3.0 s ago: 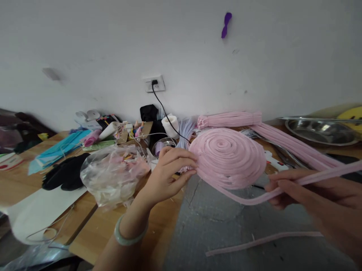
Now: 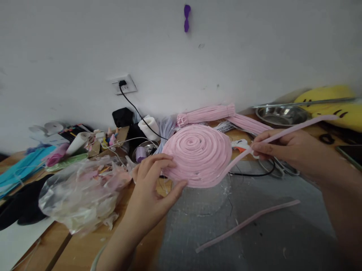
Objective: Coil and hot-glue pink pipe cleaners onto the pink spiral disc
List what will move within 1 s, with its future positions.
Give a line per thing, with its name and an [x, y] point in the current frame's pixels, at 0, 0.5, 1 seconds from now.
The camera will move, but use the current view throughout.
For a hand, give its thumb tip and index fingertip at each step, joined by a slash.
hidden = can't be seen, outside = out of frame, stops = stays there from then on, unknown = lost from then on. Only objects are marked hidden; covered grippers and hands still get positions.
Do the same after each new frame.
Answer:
pink pipe cleaner strand: [253, 148] [234, 142] [231, 146]
right hand: [250, 145]/[256, 154] [233, 132]/[226, 134] [228, 136]/[227, 141]

